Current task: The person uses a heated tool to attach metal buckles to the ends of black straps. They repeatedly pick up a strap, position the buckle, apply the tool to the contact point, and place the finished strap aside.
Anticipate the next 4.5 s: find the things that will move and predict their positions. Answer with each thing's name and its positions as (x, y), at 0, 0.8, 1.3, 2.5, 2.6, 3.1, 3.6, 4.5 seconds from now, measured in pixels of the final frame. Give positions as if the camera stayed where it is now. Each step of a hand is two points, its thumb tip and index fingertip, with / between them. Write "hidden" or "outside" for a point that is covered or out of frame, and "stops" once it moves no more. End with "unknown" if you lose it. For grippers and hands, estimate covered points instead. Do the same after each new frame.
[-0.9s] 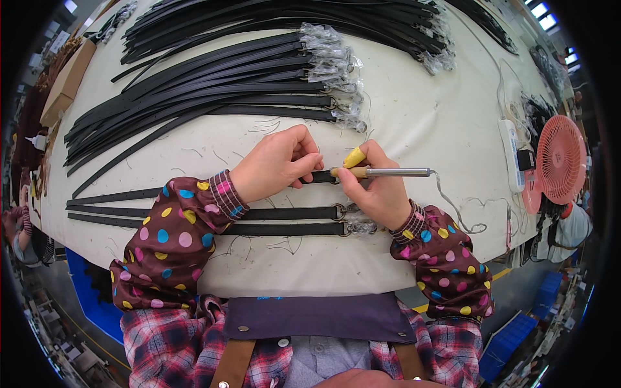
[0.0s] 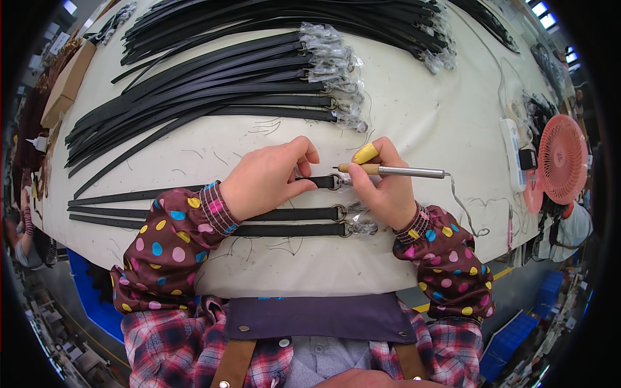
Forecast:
heated tool with metal shaft and cord: (391, 171) (407, 167) (403, 163) (416, 166) (412, 168) (368, 161) (376, 138) (381, 179)
black strap with metal clasp: (206, 189) (210, 214) stops
black strap with metal clasp: (212, 111) (210, 112) (200, 114) (204, 171) (197, 179) (216, 182) (222, 193) (207, 182)
left hand: (311, 186)/(309, 163) (210, 112)/(210, 104) (188, 123)/(193, 114) (246, 172)/(258, 151) (267, 165)/(280, 143) (262, 165)/(274, 154) (265, 180)/(284, 174) (286, 176)/(291, 161)
right hand: (346, 167)/(358, 160) (366, 156)/(378, 150) (367, 153)/(378, 148) (381, 147)/(389, 139) (377, 150)/(383, 140) (347, 145)/(348, 133) (352, 127)/(358, 112) (355, 169)/(365, 153)

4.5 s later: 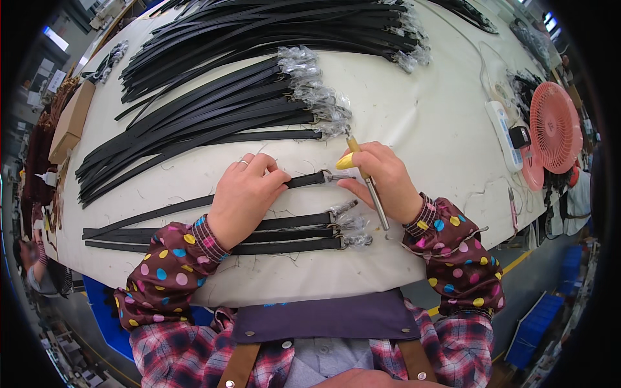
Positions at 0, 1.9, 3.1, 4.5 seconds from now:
heated tool with metal shaft and cord: (369, 181) (374, 179) (375, 174) (386, 179)
black strap with metal clasp: (210, 200) hidden (218, 204) (222, 197)
right hand: (344, 175)/(349, 159) (335, 188)/(347, 176) (338, 179)/(347, 171) (346, 180)/(358, 169)

